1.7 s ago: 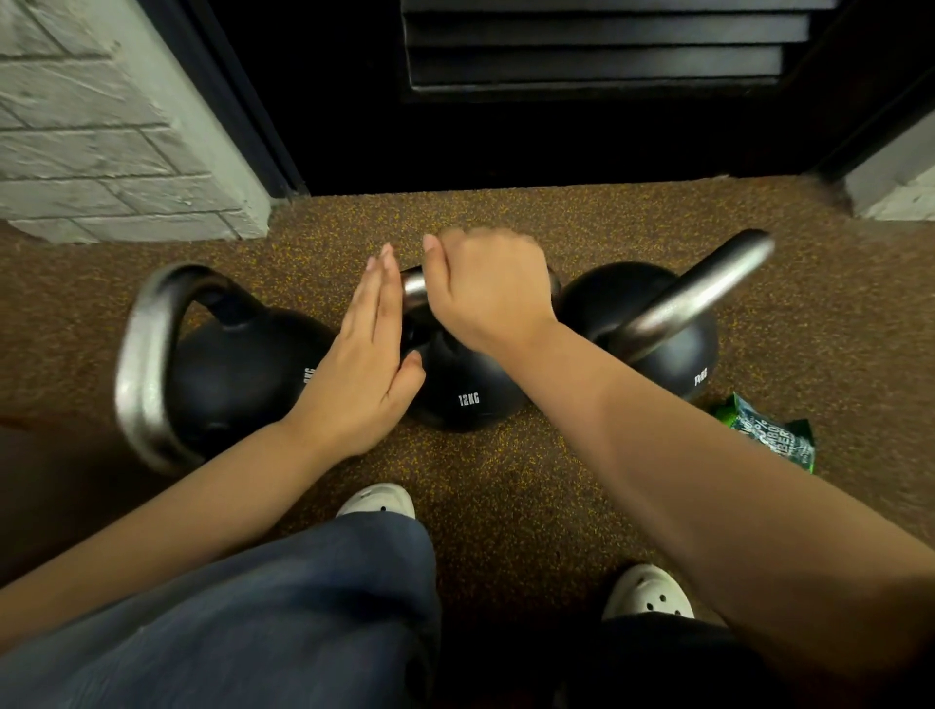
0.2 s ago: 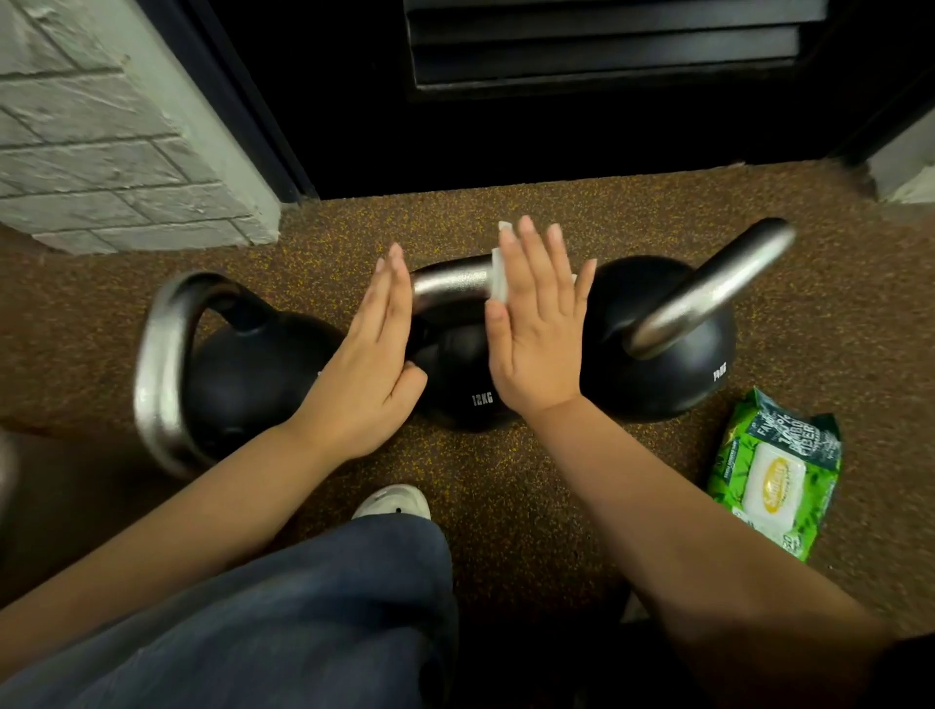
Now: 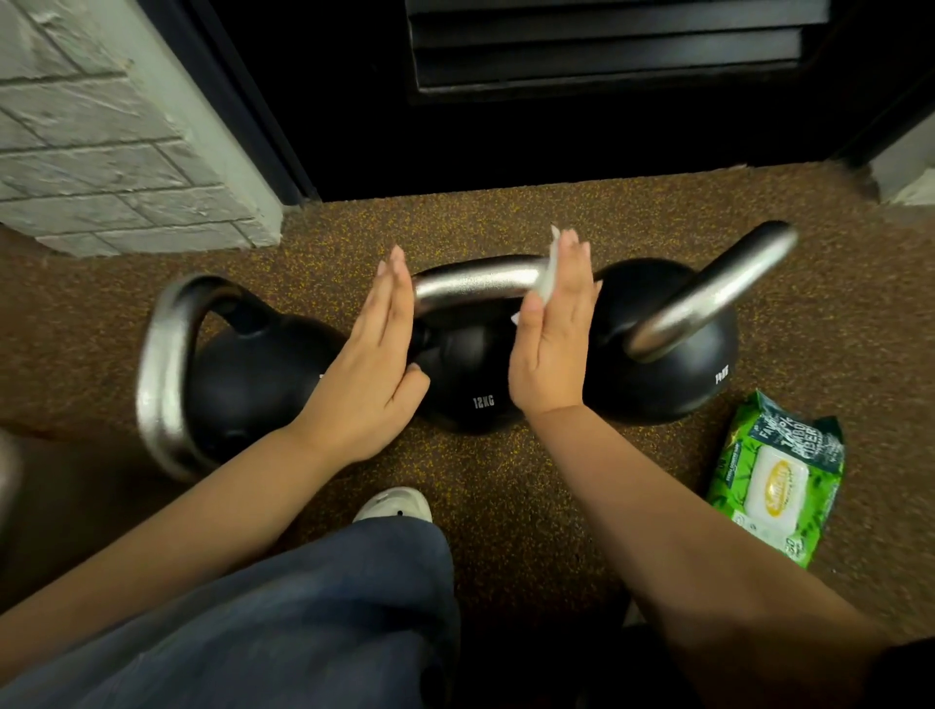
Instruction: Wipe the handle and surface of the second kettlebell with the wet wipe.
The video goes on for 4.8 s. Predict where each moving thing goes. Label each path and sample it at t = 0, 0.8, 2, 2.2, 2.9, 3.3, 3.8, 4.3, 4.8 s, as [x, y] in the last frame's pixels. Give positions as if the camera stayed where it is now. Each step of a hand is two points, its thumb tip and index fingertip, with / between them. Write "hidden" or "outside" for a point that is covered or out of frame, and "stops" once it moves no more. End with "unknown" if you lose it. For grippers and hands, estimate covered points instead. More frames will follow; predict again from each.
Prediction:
white wet wipe: [545, 278] [468, 264] [469, 284] [530, 288] [463, 289] [538, 276] [448, 268] [547, 271] [510, 283]
left hand: [420, 360]/[396, 254] [417, 358]/[400, 258] [423, 337]/[403, 261] [422, 337]/[404, 261] [411, 328]/[405, 267] stops
right hand: [538, 287]/[564, 235] [461, 275]/[460, 214] [450, 312]/[451, 248] [541, 274]/[540, 227] [464, 297]/[452, 243] [553, 275]/[554, 220] [458, 239]/[451, 241] [565, 258]/[532, 251] [493, 236]/[521, 277]

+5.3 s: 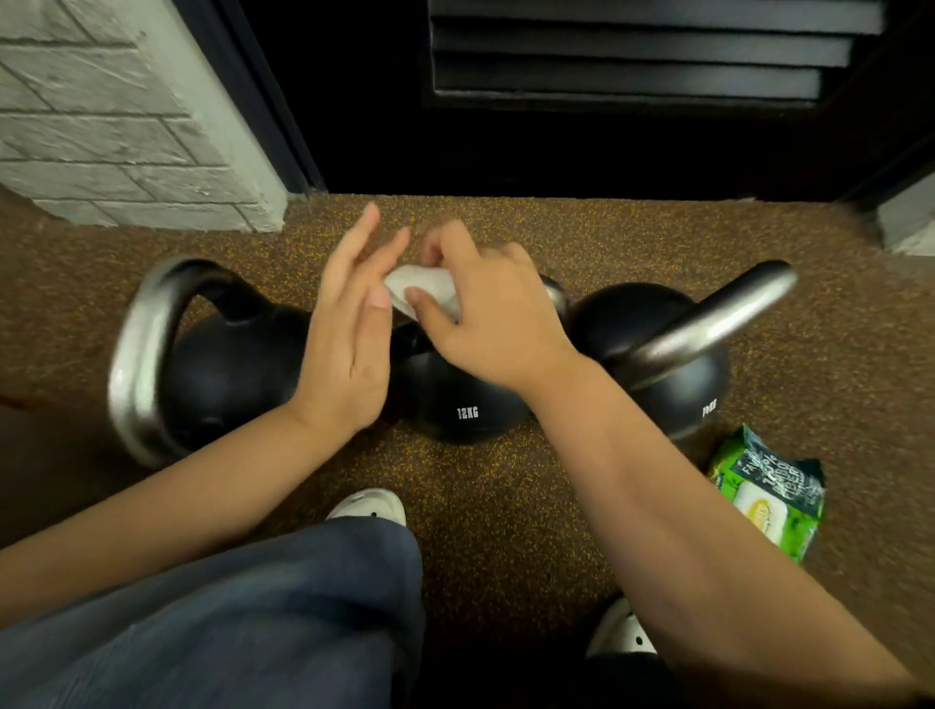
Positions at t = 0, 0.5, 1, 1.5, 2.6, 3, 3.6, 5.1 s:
white wet wipe: [424, 288] [531, 296] [546, 301] [560, 306] hidden hidden [460, 301] [389, 315]
left hand: [384, 280]/[395, 227] [495, 310]/[528, 247] [543, 342]/[616, 319] [538, 315]/[577, 294] [529, 338]/[597, 310] [558, 330]/[598, 312] [424, 313]/[476, 264] [400, 307]/[385, 282]
right hand: [412, 289]/[425, 253] [517, 382]/[567, 337] [465, 398]/[512, 355] [465, 404]/[507, 357] stops

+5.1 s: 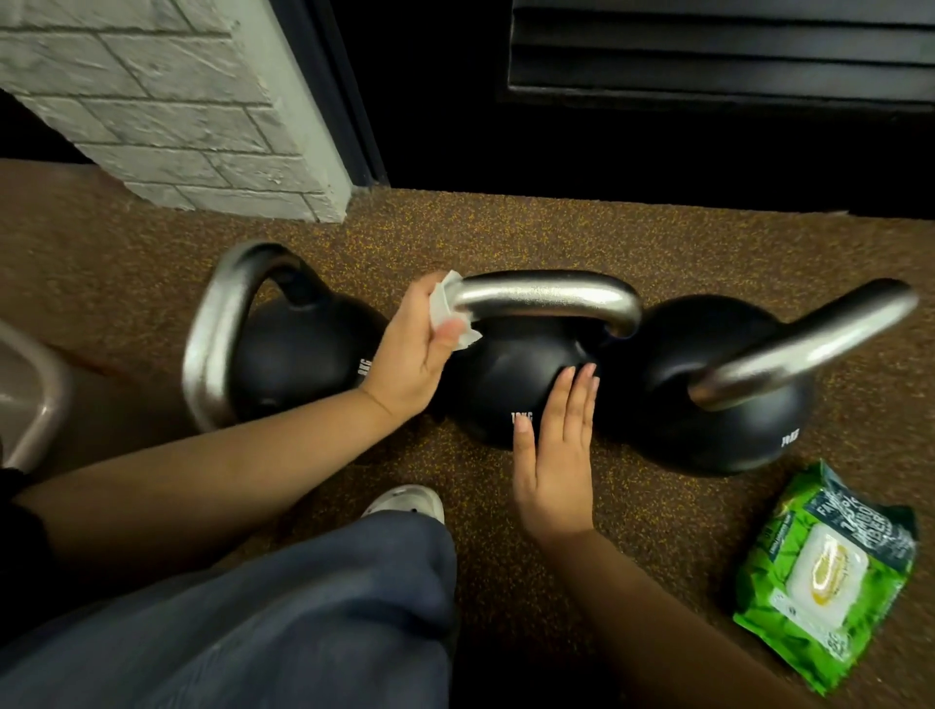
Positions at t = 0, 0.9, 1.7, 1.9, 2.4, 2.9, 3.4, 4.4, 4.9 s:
white wet wipe: [453, 310] [492, 300] [481, 315] [452, 325] [551, 304] [550, 300] [454, 301] [460, 318] [463, 328]
left hand: [468, 303]/[451, 277] [526, 324]/[513, 254] [495, 277]/[500, 273] [454, 254]/[452, 317] [564, 262]/[545, 235] [560, 230]/[531, 252] [480, 240]/[496, 285] [626, 287]/[622, 219] [464, 275]/[479, 259]
right hand: [522, 414]/[569, 366] [519, 419]/[570, 368] [516, 420]/[572, 369] [511, 420]/[572, 369] [510, 410]/[570, 366] [509, 415]/[569, 368] [506, 414]/[570, 368] [502, 409]/[573, 367] [513, 403]/[569, 364]

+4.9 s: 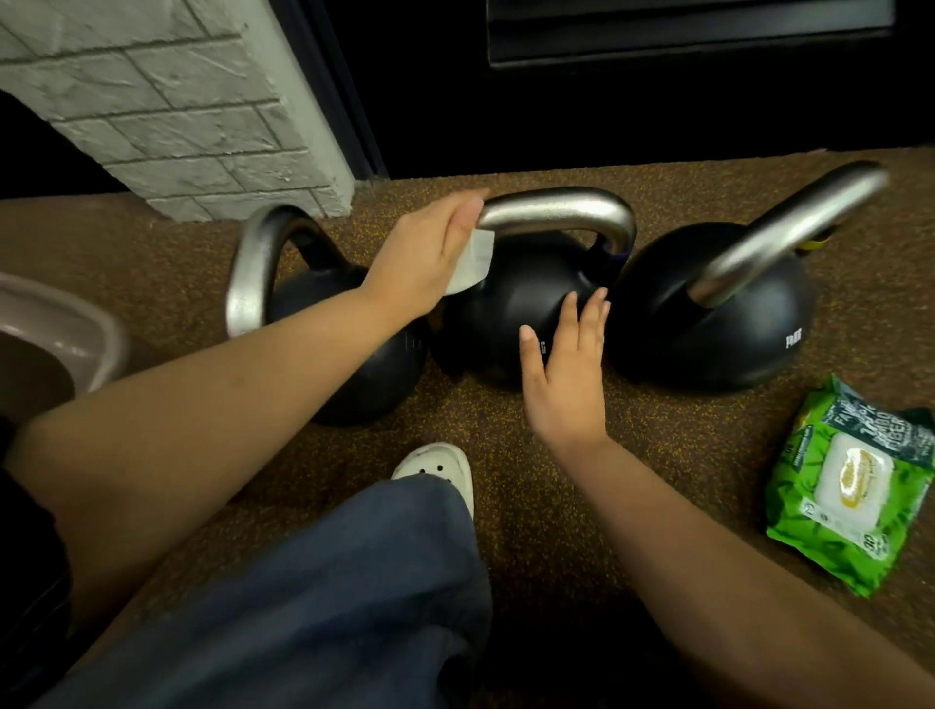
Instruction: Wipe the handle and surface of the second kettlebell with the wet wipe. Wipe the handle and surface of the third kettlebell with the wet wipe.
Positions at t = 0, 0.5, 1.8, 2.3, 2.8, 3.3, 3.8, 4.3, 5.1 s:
white wet wipe: [472, 260] [376, 311] [312, 213] [317, 230] [260, 237] [338, 248] [278, 252] [321, 240] [324, 232]
left hand: [469, 204]/[480, 197] [350, 259]/[371, 274] [327, 179]/[307, 207] [312, 230]/[332, 209] [279, 294]/[298, 246] [333, 250]/[346, 233] [284, 280]/[290, 225] [302, 238]/[327, 197] [312, 230]/[328, 205]
right hand: [525, 328]/[575, 291] [372, 341]/[385, 301] [345, 359]/[358, 291] [345, 356]/[356, 292] stops

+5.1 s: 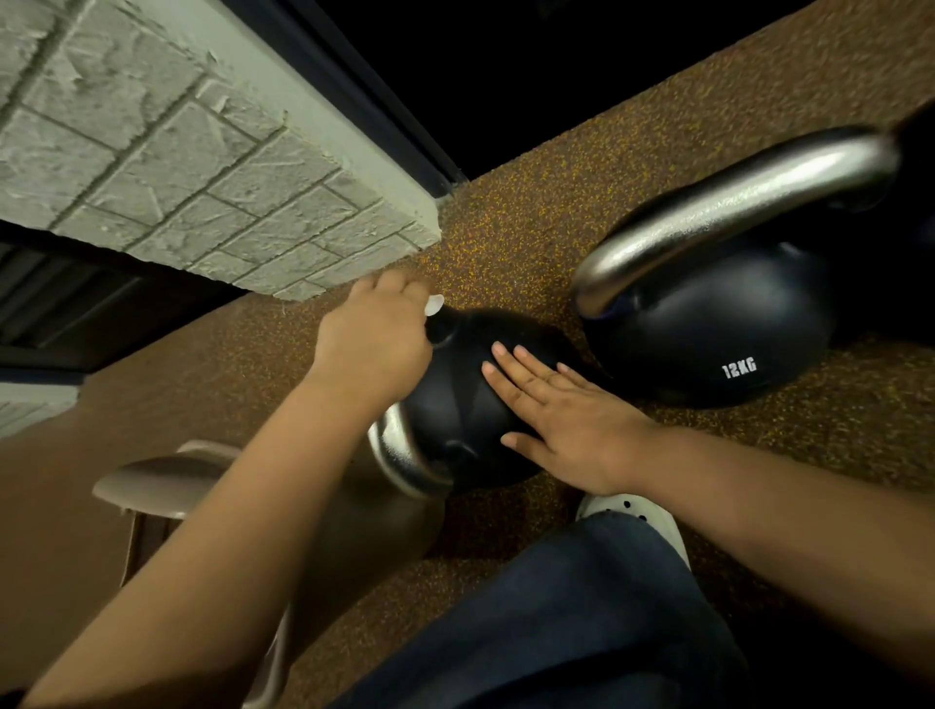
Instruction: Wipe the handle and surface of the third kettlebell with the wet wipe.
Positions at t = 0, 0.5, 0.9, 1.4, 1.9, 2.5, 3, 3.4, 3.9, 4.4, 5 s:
white wet wipe: [432, 304] [405, 396] [410, 302] [443, 289] [358, 330] [391, 469] [390, 467] [374, 330] [382, 329] [390, 328] [391, 468]
left hand: [420, 311]/[426, 271] [432, 436]/[398, 367] [417, 333]/[424, 264] [445, 304]/[447, 321] [354, 315]/[379, 305] [392, 477]/[402, 437] [382, 467]/[389, 430] [372, 334]/[342, 304] [436, 293]/[432, 304] [401, 357]/[372, 305] [416, 497]/[369, 437]

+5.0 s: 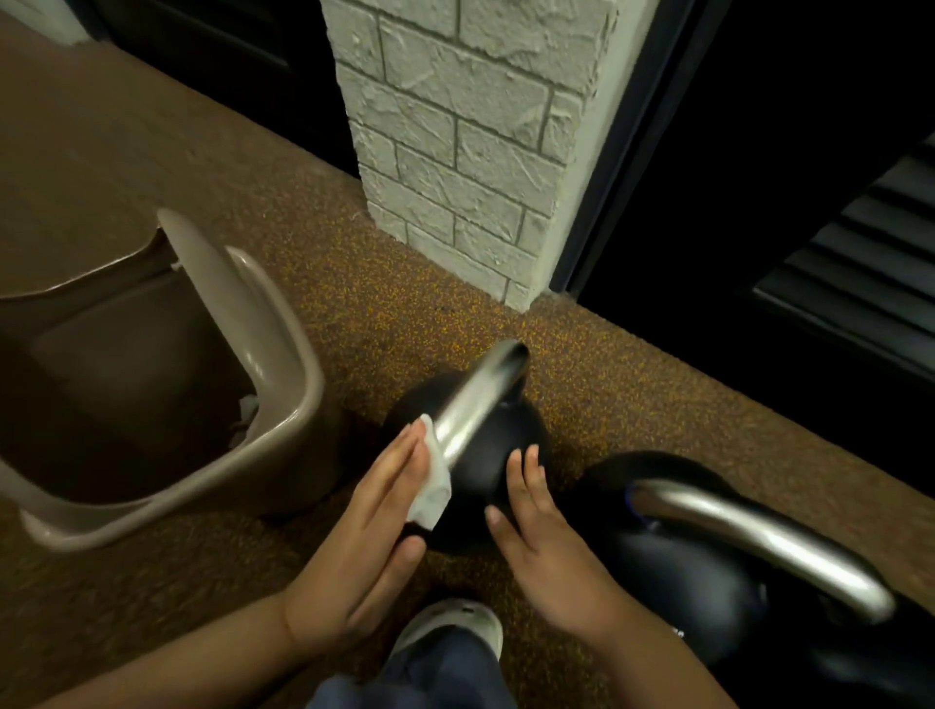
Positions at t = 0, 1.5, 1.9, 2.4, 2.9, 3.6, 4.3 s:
white wet wipe: [430, 475] [505, 371] [472, 420] [424, 443] [408, 523] [461, 416] [511, 329]
left hand: [432, 520]/[431, 432] [493, 410]/[519, 353] [451, 487]/[492, 440] [378, 527]/[389, 448] [422, 547]/[442, 503] [389, 543]/[410, 461] [387, 550]/[407, 465]
right hand: [483, 505]/[513, 441] [486, 511]/[513, 445] [532, 452]/[537, 408] [427, 460]/[489, 395] [393, 534]/[451, 471] [458, 409]/[518, 401] [522, 333]/[531, 312]

